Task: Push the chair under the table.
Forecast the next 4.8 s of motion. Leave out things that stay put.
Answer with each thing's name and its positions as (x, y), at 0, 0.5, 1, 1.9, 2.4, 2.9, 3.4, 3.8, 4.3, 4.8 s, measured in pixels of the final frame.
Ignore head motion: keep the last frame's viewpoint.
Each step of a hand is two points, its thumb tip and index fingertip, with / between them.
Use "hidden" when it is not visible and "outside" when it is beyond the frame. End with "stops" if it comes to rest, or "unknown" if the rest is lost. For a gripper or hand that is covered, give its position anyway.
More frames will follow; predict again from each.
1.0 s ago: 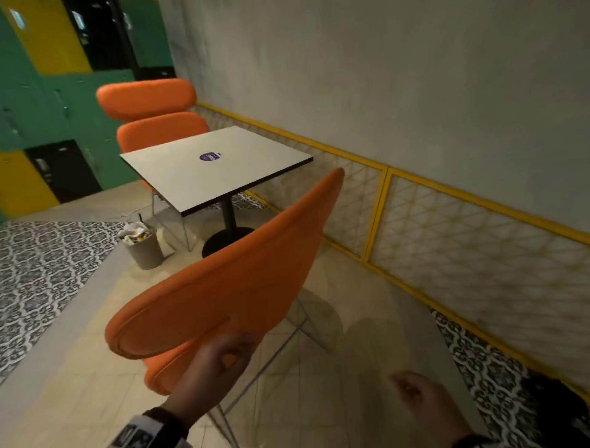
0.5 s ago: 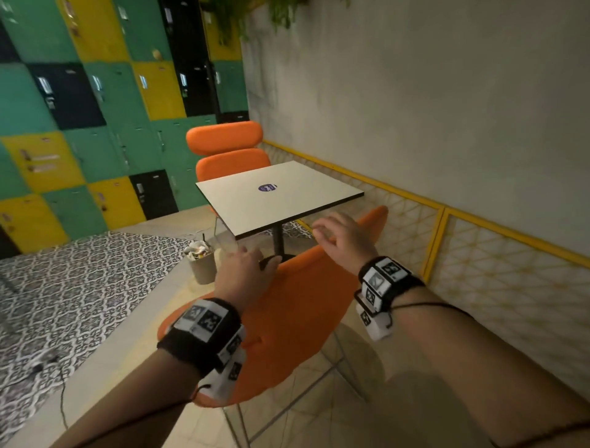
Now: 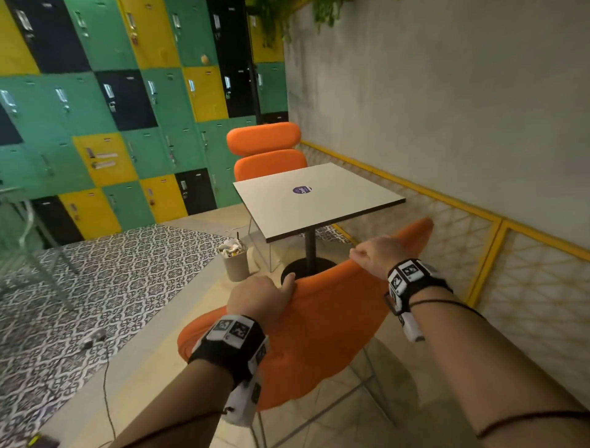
orange padded chair: (318, 328) (312, 347) (277, 401) (295, 366) (366, 298) (390, 253) (389, 225) (395, 212) (386, 205) (383, 205)
left hand: (295, 274)/(271, 303) (285, 285)/(263, 310) (238, 327)/(218, 351) (239, 290)/(230, 313) (314, 245)/(309, 263) (354, 209)/(349, 225) (361, 190)/(357, 205) (369, 179)/(366, 193) (358, 173)/(356, 186) (357, 173)/(354, 186)
right hand: (351, 248)/(362, 264) (361, 262)/(372, 288) (361, 333)/(372, 370) (379, 317)/(387, 347) (427, 249)/(440, 265) (432, 203)/(441, 214) (422, 180)/(428, 190) (419, 171)/(424, 180) (406, 165)/(412, 174) (404, 165)/(410, 175)

